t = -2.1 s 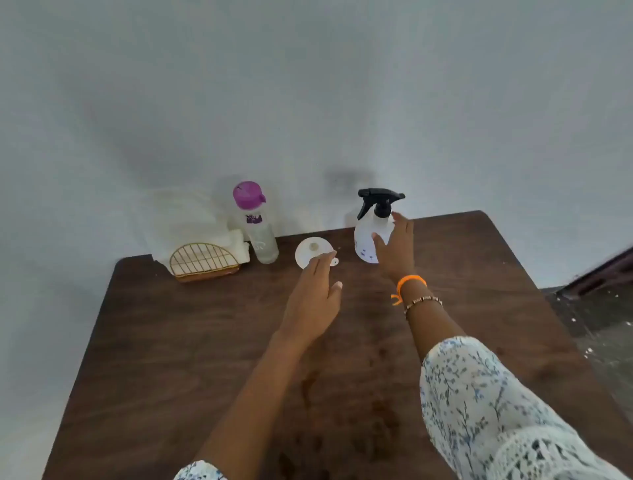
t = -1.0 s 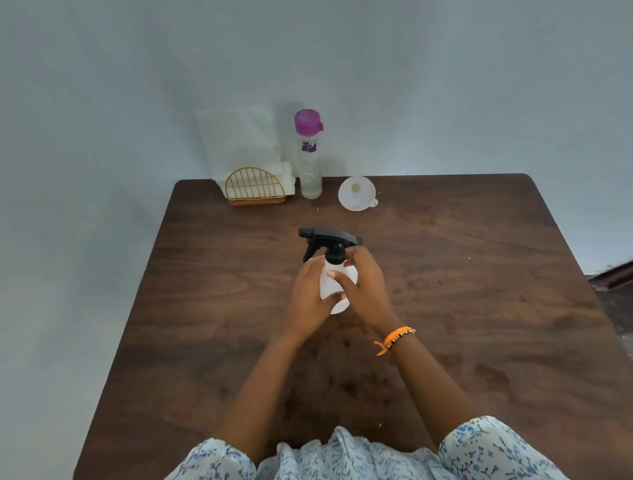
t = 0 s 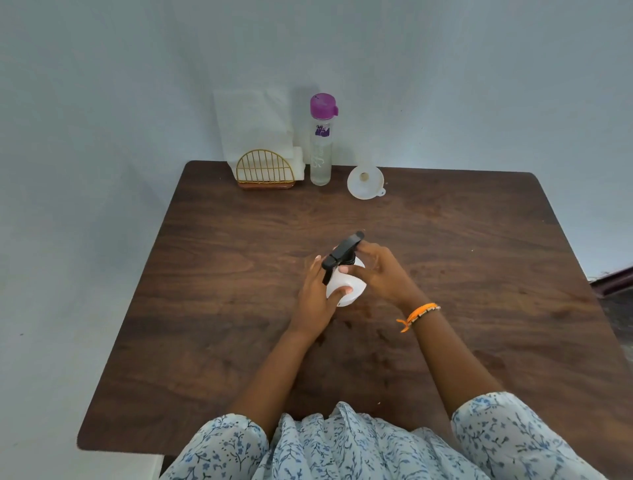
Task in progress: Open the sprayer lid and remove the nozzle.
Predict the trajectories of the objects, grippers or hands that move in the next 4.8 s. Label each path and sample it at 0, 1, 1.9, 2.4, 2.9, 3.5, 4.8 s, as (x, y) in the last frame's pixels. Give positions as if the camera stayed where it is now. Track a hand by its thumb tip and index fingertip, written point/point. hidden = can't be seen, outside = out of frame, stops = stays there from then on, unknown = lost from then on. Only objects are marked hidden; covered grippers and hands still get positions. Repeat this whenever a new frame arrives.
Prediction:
black spray nozzle with tube: (343, 252) (350, 256) (350, 256) (349, 271) (410, 212) (475, 179) (388, 264)
right hand: (338, 267)/(334, 252) (342, 266)/(347, 250) (342, 270)/(346, 249) (335, 276)/(339, 243) (384, 215)/(389, 196) (448, 179)/(449, 174) (390, 259)/(417, 255)

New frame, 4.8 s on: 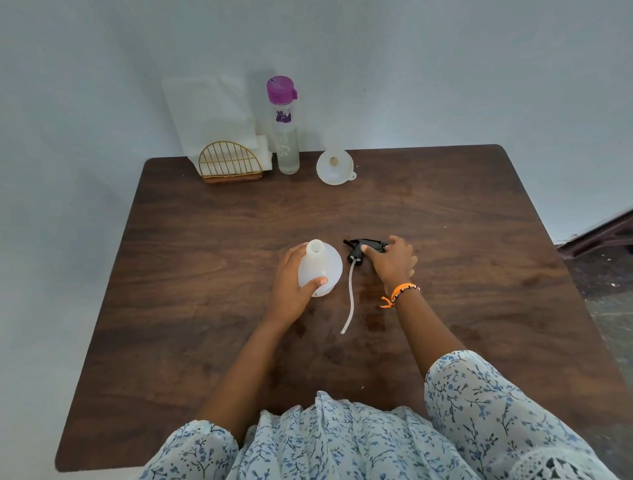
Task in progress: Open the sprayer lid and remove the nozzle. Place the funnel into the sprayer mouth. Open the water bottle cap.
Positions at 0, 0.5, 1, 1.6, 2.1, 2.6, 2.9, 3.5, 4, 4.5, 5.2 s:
white funnel: (335, 167) (335, 167) (331, 168) (338, 176) (330, 212) (312, 227) (313, 231) (316, 238) stops
clear water bottle: (286, 139) (286, 139) (286, 139) (286, 139) (286, 139) (286, 139) (286, 139) (286, 139) (286, 136) (296, 136) (317, 33)
purple bottle cap: (281, 90) (281, 90) (281, 90) (281, 90) (281, 90) (281, 90) (281, 90) (281, 90) (280, 88) (293, 73) outside
left hand: (325, 277)/(309, 244) (290, 219)/(296, 205) (300, 190)/(304, 182) (298, 237)/(306, 223) (321, 250)/(313, 235) (320, 250)/(311, 231) (322, 251)/(313, 232) (286, 210)/(289, 198) (276, 154)/(280, 144) (289, 162)/(278, 137) (334, 99)/(289, 46)
right hand: (364, 243)/(391, 236) (348, 183)/(352, 176) (350, 163)/(346, 161) (359, 171)/(347, 161) (355, 192)/(341, 185) (337, 205)/(324, 200) (337, 210)/(326, 205) (334, 173)/(324, 180) (278, 138)/(290, 114) (287, 127)/(299, 113) outside

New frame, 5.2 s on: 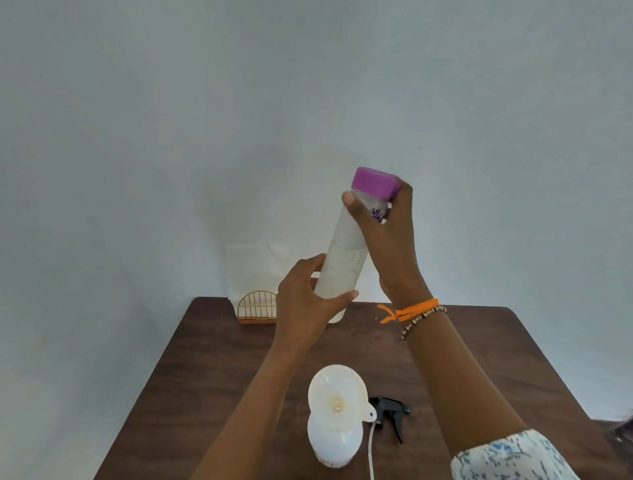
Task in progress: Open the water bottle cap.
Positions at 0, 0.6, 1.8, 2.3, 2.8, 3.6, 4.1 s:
clear water bottle: (348, 252) (344, 270) (347, 272) stops
purple bottle cap: (375, 183) (347, 184) (360, 197) (362, 194) (366, 194) (362, 192) (369, 197)
left hand: (358, 289)/(328, 252) (373, 307)/(340, 280) (368, 303)/(331, 269) (370, 303)/(335, 269) stops
right hand: (346, 194)/(379, 176) (314, 184)/(336, 174) (332, 192)/(396, 145) (355, 190)/(398, 144) (362, 195)/(397, 133) (356, 196)/(396, 138) (355, 198)/(395, 139)

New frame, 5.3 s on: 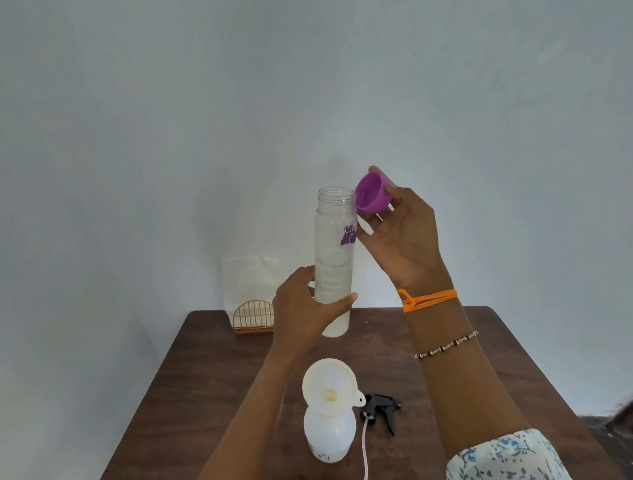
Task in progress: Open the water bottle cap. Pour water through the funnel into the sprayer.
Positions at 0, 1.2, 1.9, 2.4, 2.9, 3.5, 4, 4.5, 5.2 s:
clear water bottle: (334, 262) (344, 285) (347, 291) (356, 287) (376, 324) (381, 365) (393, 369) stops
purple bottle cap: (373, 193) (390, 448) stops
left hand: (356, 291)/(327, 266) (365, 316)/(336, 292) (365, 322)/(336, 293) (359, 320)/(337, 285) (350, 406)/(314, 346) (357, 415)/(312, 360) (355, 408)/(313, 357) (354, 406)/(313, 355) (354, 406)/(317, 358)
right hand: (381, 188)/(369, 175) (384, 454)/(396, 432) (364, 289)/(373, 271) (339, 279)/(362, 260) (354, 324)/(372, 295) (354, 375)/(364, 332) (363, 382)/(366, 340) (363, 383)/(358, 342) (361, 385)/(355, 345)

